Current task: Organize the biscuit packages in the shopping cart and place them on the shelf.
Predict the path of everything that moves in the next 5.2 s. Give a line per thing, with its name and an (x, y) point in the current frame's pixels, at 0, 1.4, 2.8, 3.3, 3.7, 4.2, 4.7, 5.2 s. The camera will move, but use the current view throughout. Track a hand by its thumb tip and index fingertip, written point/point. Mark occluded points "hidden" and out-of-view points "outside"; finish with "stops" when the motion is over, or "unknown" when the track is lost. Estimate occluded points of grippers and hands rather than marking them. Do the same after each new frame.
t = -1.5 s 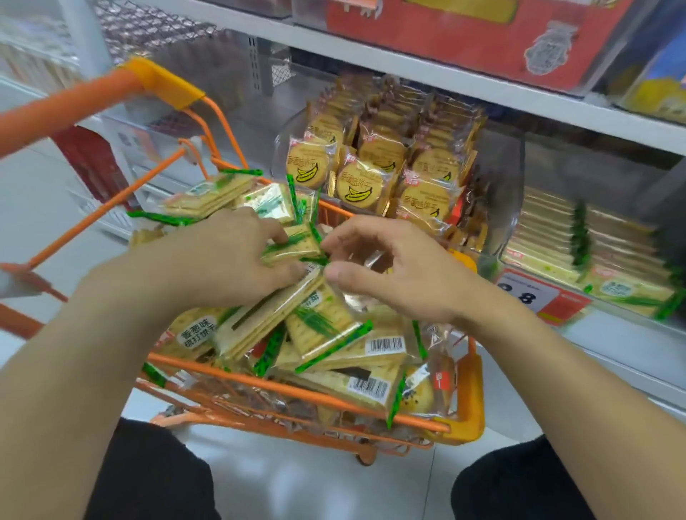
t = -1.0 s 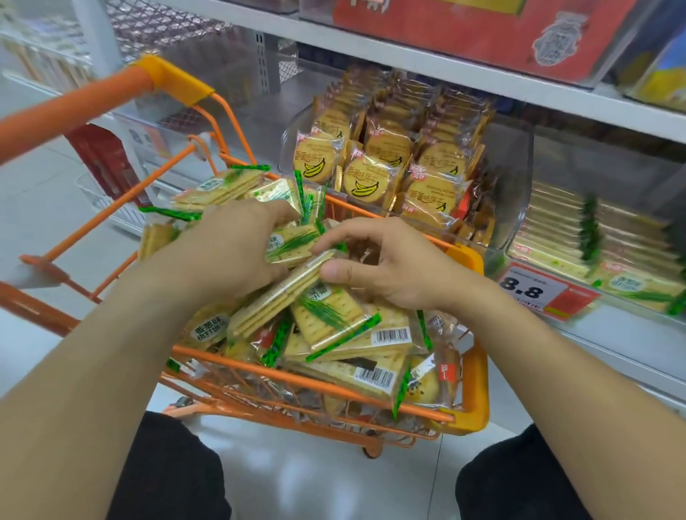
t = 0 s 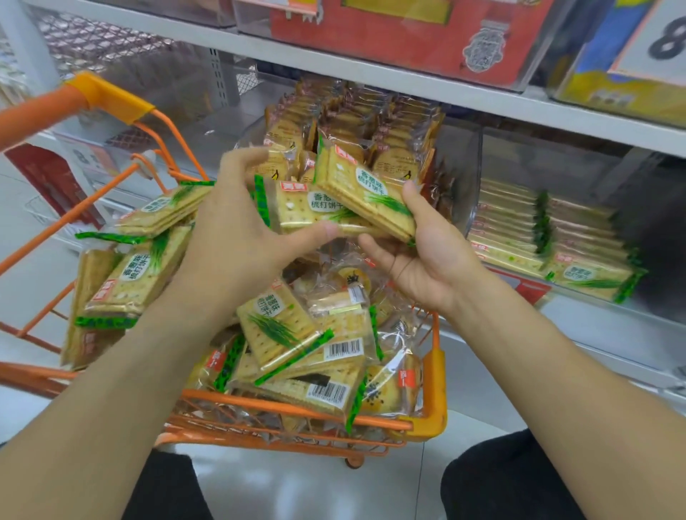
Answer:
green-edged cracker packet: (364, 193) (572, 232) (587, 281) (603, 283) stops
green-edged cracker packet: (316, 207) (574, 206) (591, 265) (603, 272) stops
green-edged cracker packet: (279, 327) (279, 327) (279, 327) (279, 327) (279, 327) (278, 316) (315, 197) (372, 265)
green-edged cracker packet: (338, 339) (338, 339) (338, 339) (338, 339) (338, 339) (338, 316) (419, 207) (392, 215)
left hand: (334, 227)/(277, 161) (552, 236)/(534, 186) (531, 261)/(518, 250) (456, 207)/(462, 218) (266, 259)/(280, 249) (269, 340)/(306, 281) (338, 229)/(295, 192) (369, 268)/(350, 229)
right hand: (400, 183)/(365, 201) (537, 259)/(568, 226) (602, 298)/(655, 253) (471, 216)/(454, 214) (308, 318)/(302, 283) (360, 327)/(323, 286) (446, 156)/(431, 195) (420, 194)/(409, 201)

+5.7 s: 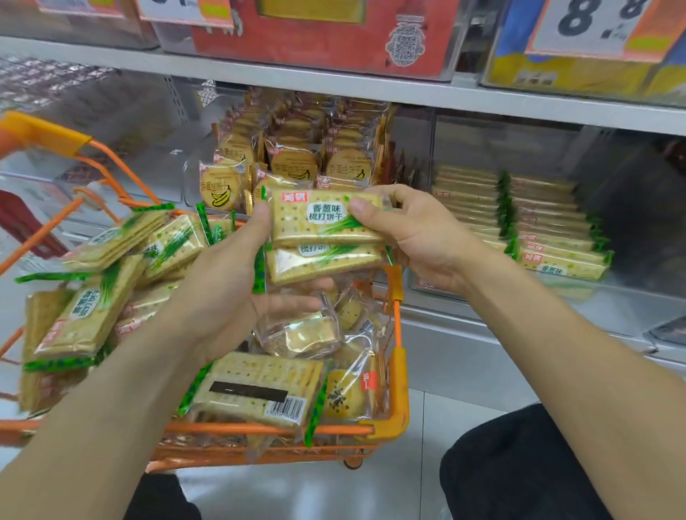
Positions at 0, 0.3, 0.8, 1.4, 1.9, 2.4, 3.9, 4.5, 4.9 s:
green-edged cracker packet: (325, 261) (316, 235) (477, 179) (555, 258) (557, 257) (579, 261) hidden hidden hidden
green-edged cracker packet: (325, 217) (332, 268) (478, 204) (556, 269) (557, 268) (586, 273) hidden hidden hidden
green-edged cracker packet: (255, 390) (255, 390) (255, 390) hidden hidden hidden (257, 371) (275, 249) (284, 257)
green-edged cracker packet: hidden hidden (185, 311) (185, 311) (185, 311) (185, 311) (206, 313) (212, 304) (253, 328)
left hand: (272, 208)/(307, 221) (326, 241)/(306, 234) (442, 234)/(423, 182) (521, 252)/(491, 264) (526, 251)/(497, 258) (504, 265)/(502, 252) (185, 338)/(175, 304) (201, 195)/(215, 227) (234, 202)/(287, 230)
right hand: (348, 205)/(354, 204) (352, 261)/(352, 230) (463, 236)/(485, 197) (561, 296)/(562, 269) (559, 275)/(604, 257) (551, 196)/(560, 201) (257, 391)/(254, 356) (291, 256)/(291, 231) (295, 266)/(310, 209)

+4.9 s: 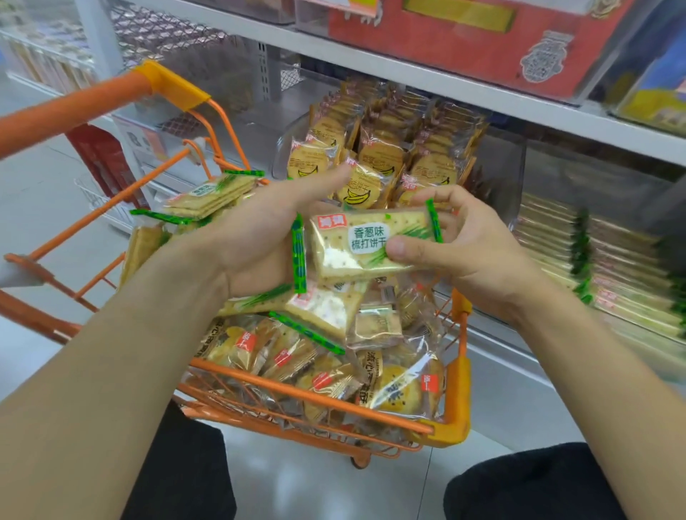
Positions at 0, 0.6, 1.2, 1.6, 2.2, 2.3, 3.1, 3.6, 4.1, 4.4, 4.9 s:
green-edged cracker packet: (370, 244) (417, 197) (437, 245) (543, 234) (551, 188) (545, 192) (549, 188) (549, 189) (551, 187) (558, 189) (558, 189)
green-edged cracker packet: (322, 305) (364, 241) (441, 221) (551, 210) (560, 172) (551, 177) (553, 173) (554, 173) (555, 172) (563, 174) (563, 174)
left hand: (352, 180)/(390, 218) (376, 211)/(371, 233) (451, 259)/(419, 221) (506, 254)/(487, 190) (519, 304)/(518, 267) (522, 300)/(518, 267) (526, 299)/(517, 272) (528, 299)/(520, 273) (523, 291)/(521, 262) (518, 260)/(513, 254) (276, 201)/(276, 190)
right hand: (395, 254)/(406, 203) (440, 211)/(433, 179) (441, 281)/(450, 197) (542, 252)/(552, 214) (563, 209)/(573, 175) (549, 206)/(562, 174) (568, 183)/(594, 179) (581, 187)/(579, 173) (587, 179)/(582, 172) (534, 215)/(522, 208) (323, 246)/(321, 235)

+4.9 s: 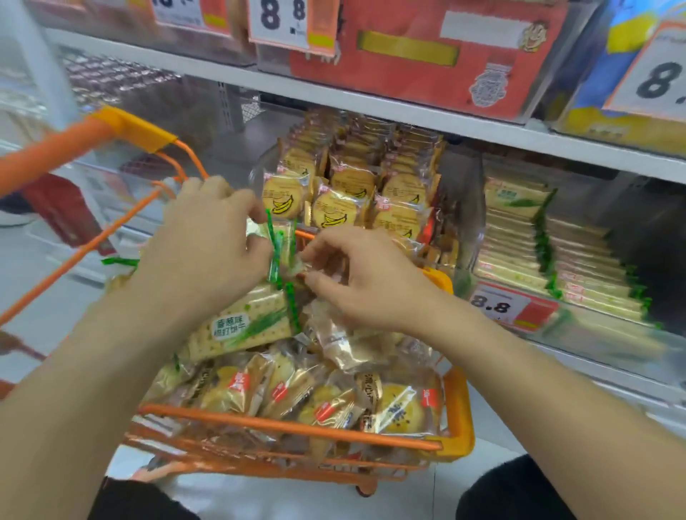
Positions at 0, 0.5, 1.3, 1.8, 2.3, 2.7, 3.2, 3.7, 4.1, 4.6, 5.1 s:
green-edged cracker packet: (203, 229) (205, 230) (262, 209) (370, 243) (363, 204) (429, 240) (537, 236) (520, 193) (510, 192) (507, 192) (513, 194)
green-edged cracker packet: (235, 244) (240, 244) (373, 205) (387, 213) (387, 228) (454, 262) (554, 252) (519, 206) (511, 208) (508, 206) (519, 206)
left hand: (260, 236)/(256, 224) (217, 251)/(182, 221) (280, 214)/(252, 186) (389, 267)/(356, 179) (381, 221)/(362, 211) (459, 276)/(458, 233) (491, 311)/(498, 248) (491, 315)/(498, 259) (495, 311)/(500, 261) (497, 309)/(499, 260) (481, 264)/(484, 243)
right hand: (310, 274)/(307, 263) (255, 269)/(236, 228) (414, 201)/(407, 192) (420, 233)/(412, 223) (421, 235)/(433, 219) (446, 282)/(442, 212) (552, 265)/(556, 235) (529, 210)/(515, 178) (521, 216)/(502, 181) (513, 216)/(501, 178) (511, 211)/(506, 196)

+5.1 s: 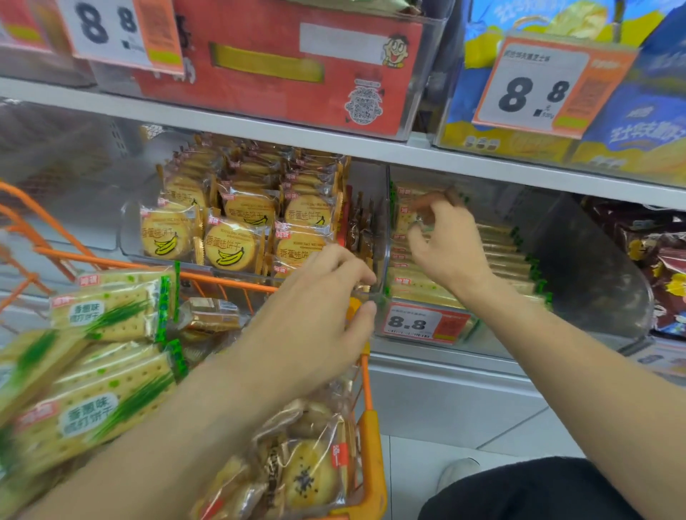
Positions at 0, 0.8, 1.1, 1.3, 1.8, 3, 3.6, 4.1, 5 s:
green-edged cracker packet: (27, 370) (45, 359) (62, 307) (98, 306) (207, 293) (253, 385) (390, 256) (436, 220) (430, 220)
green-edged cracker packet: (109, 312) (99, 317) (137, 290) (186, 258) (243, 320) (291, 309) (386, 276) (435, 235) (426, 238)
left hand: (377, 295)/(382, 270) (83, 371)/(37, 330) (99, 332)/(54, 266) (136, 290)/(68, 240) (232, 273)/(244, 285) (291, 329)/(292, 286) (350, 255)/(316, 204) (403, 329)/(411, 267) (405, 309)/(400, 254)
right hand: (417, 224)/(410, 209) (133, 333)/(121, 271) (153, 312)/(155, 255) (196, 274)/(217, 244) (245, 299)/(237, 306) (334, 271)/(306, 241) (398, 297)/(385, 249) (446, 249)/(448, 212) (439, 224)/(450, 213)

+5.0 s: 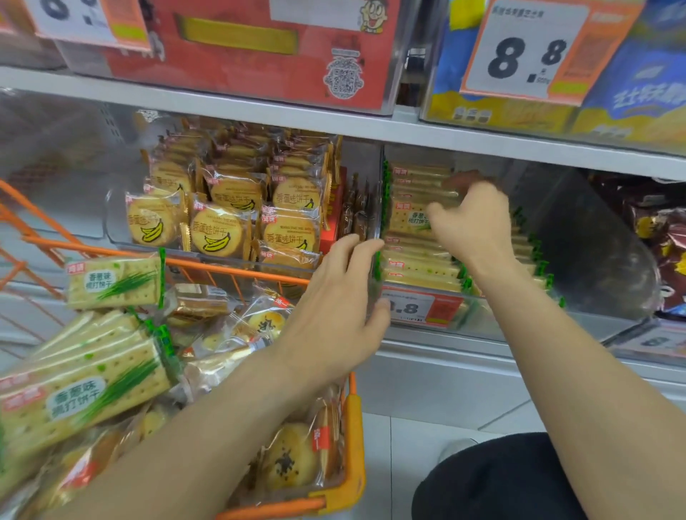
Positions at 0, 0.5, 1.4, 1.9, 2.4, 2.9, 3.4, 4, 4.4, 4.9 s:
green-edged cracker packet: (86, 395) (86, 395) (154, 307) (169, 227) (220, 260) (306, 268) (447, 231) (422, 234) (417, 236) (412, 245)
green-edged cracker packet: (73, 359) (69, 374) (61, 400) (103, 337) (138, 285) (295, 240) (445, 213) (419, 216) (413, 214) (413, 226)
left hand: (391, 293)/(386, 236) (140, 323)/(133, 307) (90, 392)/(78, 360) (125, 293)/(130, 300) (119, 194)/(212, 231) (304, 273)/(298, 227) (389, 296)/(392, 234) (388, 317)/(393, 263) (383, 297)/(386, 255) (122, 308)/(122, 300)
right hand: (432, 204)/(445, 192) (217, 311)/(221, 311) (196, 288)/(182, 271) (239, 259)/(227, 222) (280, 245)/(272, 227) (307, 305)/(301, 228) (451, 258)/(453, 205) (415, 249)/(407, 202) (422, 210)/(418, 188) (246, 248)/(253, 260)

